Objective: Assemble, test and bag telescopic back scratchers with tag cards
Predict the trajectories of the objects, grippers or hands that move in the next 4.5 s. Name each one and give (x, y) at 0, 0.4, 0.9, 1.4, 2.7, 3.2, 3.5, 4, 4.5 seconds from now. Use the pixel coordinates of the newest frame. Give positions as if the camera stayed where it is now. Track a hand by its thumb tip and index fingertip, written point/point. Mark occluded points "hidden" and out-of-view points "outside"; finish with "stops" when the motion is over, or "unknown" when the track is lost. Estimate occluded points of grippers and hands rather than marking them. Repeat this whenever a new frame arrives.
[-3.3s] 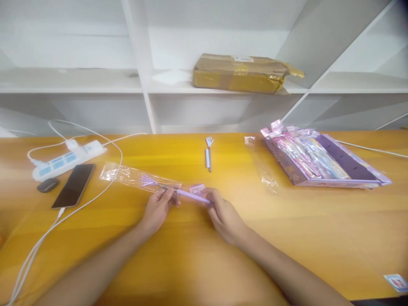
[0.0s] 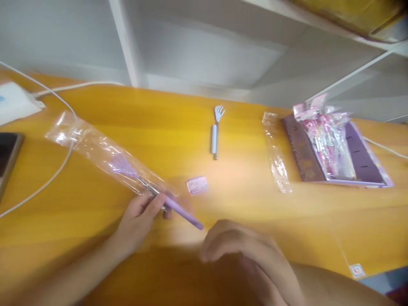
purple back scratcher: (157, 195) (158, 199) (165, 200) (161, 198) (179, 192) (183, 195) (181, 196) (180, 194) (182, 202)
clear plastic bag: (110, 159) (103, 166) (148, 188) (145, 188) (172, 183) (174, 181) (174, 184) (173, 184) (176, 194)
left hand: (161, 198)/(170, 200) (161, 199)/(169, 200) (196, 222)/(198, 220) (192, 220)/(192, 220) (205, 237)/(201, 237) (213, 261)/(208, 235) (210, 256)/(204, 233) (209, 248)/(206, 235) (206, 250)/(205, 245)
right hand: (256, 269)/(214, 270) (212, 237)/(204, 227) (212, 242)/(218, 226) (207, 237)/(209, 228) (210, 246)/(209, 249) (208, 251)/(210, 248) (209, 252)/(212, 223) (210, 249)/(215, 237) (220, 260)/(209, 279)

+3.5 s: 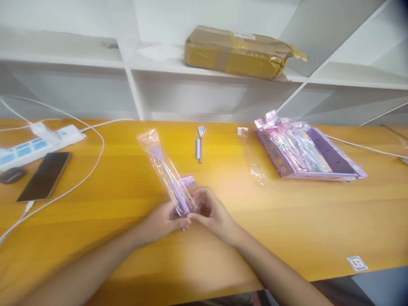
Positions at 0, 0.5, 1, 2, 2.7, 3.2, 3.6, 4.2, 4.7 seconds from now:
purple back scratcher: (171, 181) (170, 180) (170, 183) (178, 187) (175, 231) (172, 237) (167, 250) (173, 256) (170, 260)
clear plastic bag: (166, 173) (166, 174) (167, 178) (175, 184) (174, 231) (172, 235) (168, 246) (174, 251) (171, 255)
purple tag card: (187, 181) (187, 181) (187, 181) (187, 181) (187, 181) (187, 181) (189, 183) (198, 178) (197, 175)
left hand: (191, 221)/(190, 212) (189, 214)/(191, 212) (188, 217)/(190, 219) (180, 213)/(188, 203) (160, 177)/(156, 166) (160, 178)/(160, 176) (163, 180)/(164, 183) (178, 203)/(179, 192) (169, 191)/(173, 192)
right hand: (189, 215)/(193, 200) (189, 212)/(197, 212) (190, 210)/(188, 232) (184, 228)/(186, 232) (236, 159)/(235, 165) (212, 171)/(210, 170) (189, 187)/(190, 179) (198, 177)/(201, 177) (201, 174)/(198, 175)

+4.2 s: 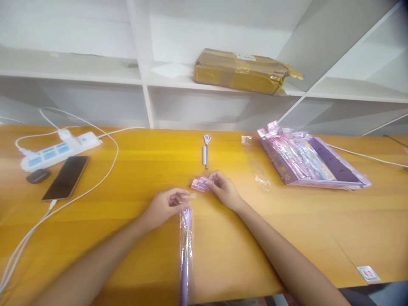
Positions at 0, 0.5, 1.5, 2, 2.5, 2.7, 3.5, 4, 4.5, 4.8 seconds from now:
purple back scratcher: (185, 255) (183, 257) (186, 248) (188, 251) (188, 251) (189, 251) (188, 252) (186, 249) (186, 245) (186, 245)
clear plastic bag: (186, 251) (183, 253) (186, 243) (187, 247) (188, 247) (189, 246) (188, 246) (186, 240) (186, 236) (186, 236)
purple tag card: (206, 182) (206, 179) (193, 187) (191, 190) (190, 194) (191, 193) (189, 202) stops
left hand: (188, 205)/(189, 195) (181, 193)/(183, 194) (177, 191)/(187, 189) (175, 192)/(188, 187) (178, 195)/(190, 188) (179, 195)/(190, 188) (179, 195)/(190, 187) (181, 194)/(185, 186) (180, 193)/(185, 186) (182, 196)/(182, 183)
right hand: (206, 181)/(209, 182) (210, 177)/(207, 179) (199, 189)/(200, 186) (199, 190)/(198, 190) (199, 192)/(196, 191) (200, 192)/(196, 190) (200, 197)/(190, 197) (200, 199)/(188, 195) (197, 198)/(198, 188) (189, 201)/(191, 189)

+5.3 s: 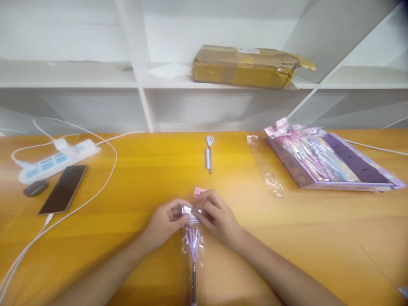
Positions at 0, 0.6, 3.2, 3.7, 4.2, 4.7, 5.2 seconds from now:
clear plastic bag: (264, 166) (264, 166) (264, 166) (255, 148) (225, 170) (178, 204) (152, 180)
left hand: (191, 216)/(191, 209) (191, 215)/(189, 214) (198, 230)/(203, 228) (197, 231)/(199, 231) (194, 231)/(198, 229) (178, 201)/(175, 193) (143, 176)/(128, 161)

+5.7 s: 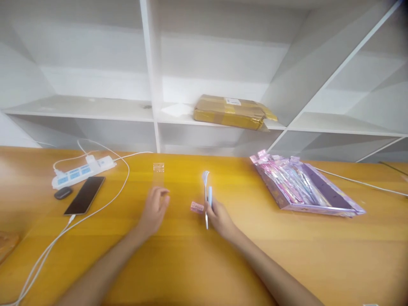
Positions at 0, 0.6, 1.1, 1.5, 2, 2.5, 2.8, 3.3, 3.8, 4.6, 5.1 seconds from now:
blue scratcher claw with metal rod: (206, 196) (212, 214) (209, 211) (211, 212) (234, 199) (224, 193) (223, 192) (223, 193) (224, 191) (225, 193) (227, 194)
light blue scratcher handle: (210, 197) (209, 221) (205, 221) (204, 224) (202, 214) (197, 207) (199, 209) (197, 208) (198, 208) (199, 210) (200, 213)
left hand: (166, 195)/(168, 191) (203, 231)/(203, 221) (201, 229)/(200, 224) (201, 231)/(199, 230) (193, 217)/(195, 227) (189, 210)/(192, 220) (190, 211)/(194, 219) (192, 213)/(195, 222) (192, 212)/(194, 222) (193, 214)/(196, 223) (193, 217)/(194, 228)
right hand: (205, 200)/(202, 203) (198, 222)/(198, 223) unknown

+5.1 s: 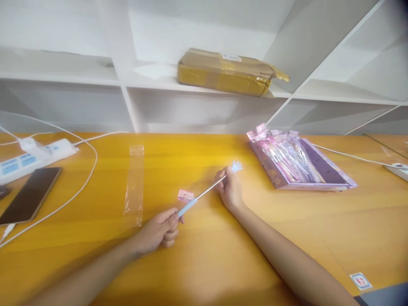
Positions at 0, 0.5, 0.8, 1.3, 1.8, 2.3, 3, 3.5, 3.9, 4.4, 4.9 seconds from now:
blue scratcher claw with metal rod: (220, 180) (222, 182) (217, 188) (211, 191) (212, 190) (214, 191) (213, 196) (211, 196) stops
right hand: (229, 166)/(222, 176) (230, 169)/(222, 181) (218, 180)/(210, 192) (211, 185)/(200, 198) (223, 174)/(215, 177) (226, 175)/(226, 187) (225, 181)/(228, 196) (222, 182)/(225, 196) (219, 181)/(223, 196) (218, 182)/(220, 198) (217, 184)/(220, 200)

